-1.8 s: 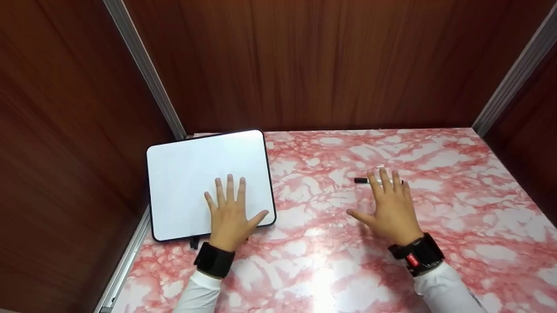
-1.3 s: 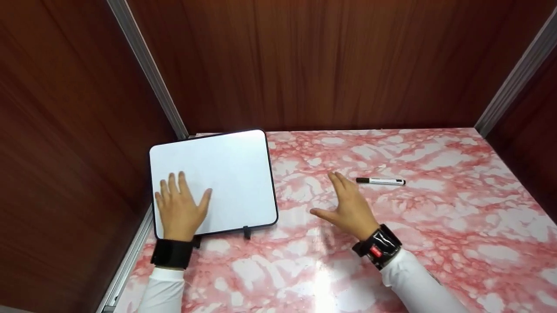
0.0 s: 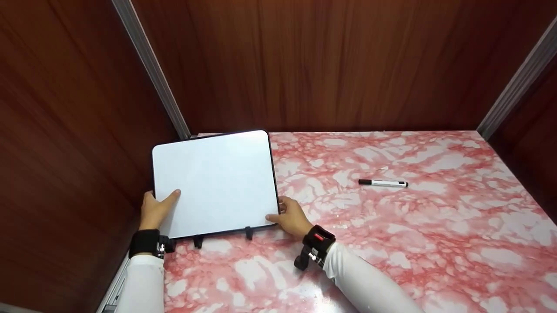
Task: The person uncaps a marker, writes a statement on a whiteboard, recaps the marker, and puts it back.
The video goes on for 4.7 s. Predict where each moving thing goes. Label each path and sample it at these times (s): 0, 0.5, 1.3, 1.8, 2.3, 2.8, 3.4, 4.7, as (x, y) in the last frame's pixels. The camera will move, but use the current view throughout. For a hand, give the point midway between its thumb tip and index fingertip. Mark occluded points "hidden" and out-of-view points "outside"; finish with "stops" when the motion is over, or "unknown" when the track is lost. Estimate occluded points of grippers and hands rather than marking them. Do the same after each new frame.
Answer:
black-framed whiteboard: (215, 184) (222, 185) (265, 183) (279, 184) (280, 183) (283, 182) (321, 184) (351, 203)
white marker pen: (387, 183) (387, 183) (387, 183) (387, 183) (380, 182) (381, 183) (428, 184) (362, 262)
black marker cap: (365, 182) (365, 182) (365, 182) (365, 182) (365, 181) (370, 178) (417, 168) (338, 250)
left hand: (169, 189) (176, 189) (224, 191) (239, 191) (240, 190) (243, 188) (275, 185) (300, 199)
right hand: (273, 207) (280, 208) (325, 207) (355, 189) (382, 178) (388, 183) (430, 179) (359, 259)

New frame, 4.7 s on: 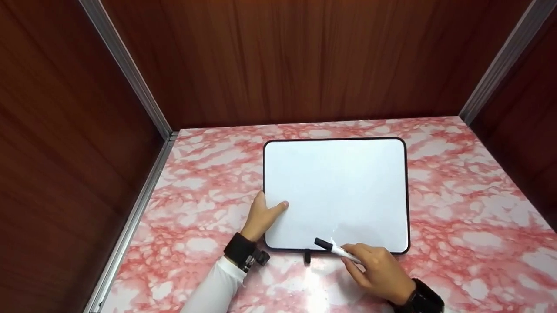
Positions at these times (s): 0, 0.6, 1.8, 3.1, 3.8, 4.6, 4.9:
white marker pen: (347, 255) (347, 241) (330, 239) (358, 237) (355, 242) (353, 242) (353, 238)
black marker cap: (323, 243) (324, 231) (320, 239) (251, 203) (249, 209) (251, 214) (252, 214)
left hand: (285, 194) (279, 186) (320, 239) (261, 202) (254, 210) (252, 214) (254, 206)
right hand: (345, 251) (346, 240) (336, 237) (362, 236) (363, 241) (361, 241) (358, 236)

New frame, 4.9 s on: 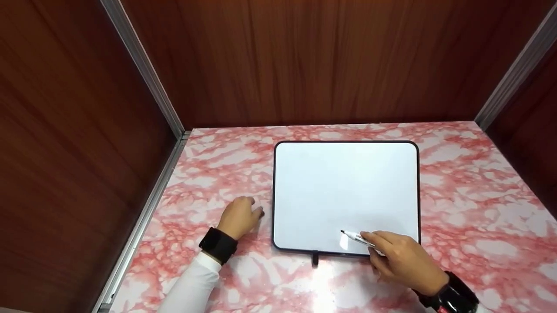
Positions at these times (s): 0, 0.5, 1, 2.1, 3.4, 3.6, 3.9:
white marker pen: (362, 241) (356, 228) (358, 224) (351, 224) (300, 192) stops
left hand: (263, 206) (284, 199) (292, 210) stops
right hand: (367, 239) (358, 229) (354, 228) (335, 215) (291, 184) stops

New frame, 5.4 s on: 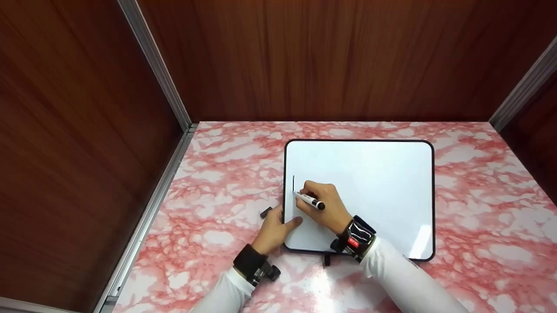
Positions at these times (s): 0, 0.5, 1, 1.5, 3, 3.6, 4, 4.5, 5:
white marker pen: (310, 201) (309, 206) (313, 196) (315, 196) (322, 194) (322, 203) (323, 206) (327, 201) (327, 201)
right hand: (305, 196) (305, 201) (308, 191) (309, 190) (316, 186) (317, 197) (317, 201) (320, 195) (321, 195)

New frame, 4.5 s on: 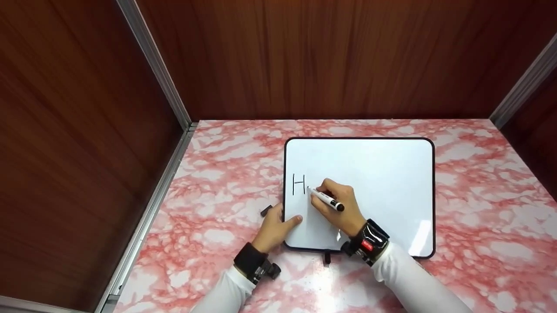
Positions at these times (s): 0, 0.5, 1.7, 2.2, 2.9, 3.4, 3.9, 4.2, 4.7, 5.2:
white marker pen: (327, 199) (327, 199) (327, 196) (330, 203) (336, 202) (341, 189) (338, 189) (338, 193) (340, 201) (343, 201)
right hand: (320, 193) (321, 193) (320, 189) (323, 197) (330, 197) (333, 182) (331, 182) (332, 187) (333, 196) (337, 197)

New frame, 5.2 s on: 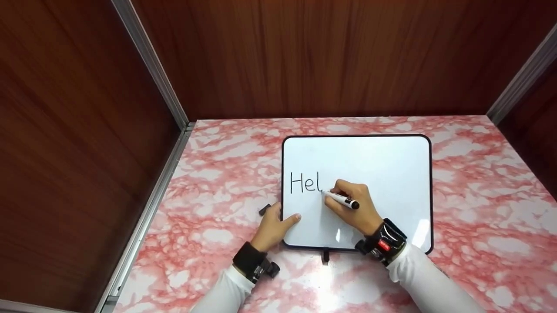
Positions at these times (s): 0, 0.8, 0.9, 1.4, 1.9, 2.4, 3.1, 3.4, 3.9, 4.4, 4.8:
white marker pen: (341, 199) (344, 184) (344, 184) (344, 189) (345, 197) (348, 200) (355, 195) (354, 192) (353, 198) (357, 200) (363, 197)
right hand: (335, 195) (337, 177) (337, 177) (337, 183) (337, 192) (342, 196) (347, 188) (346, 186) (346, 192) (350, 195) (354, 191)

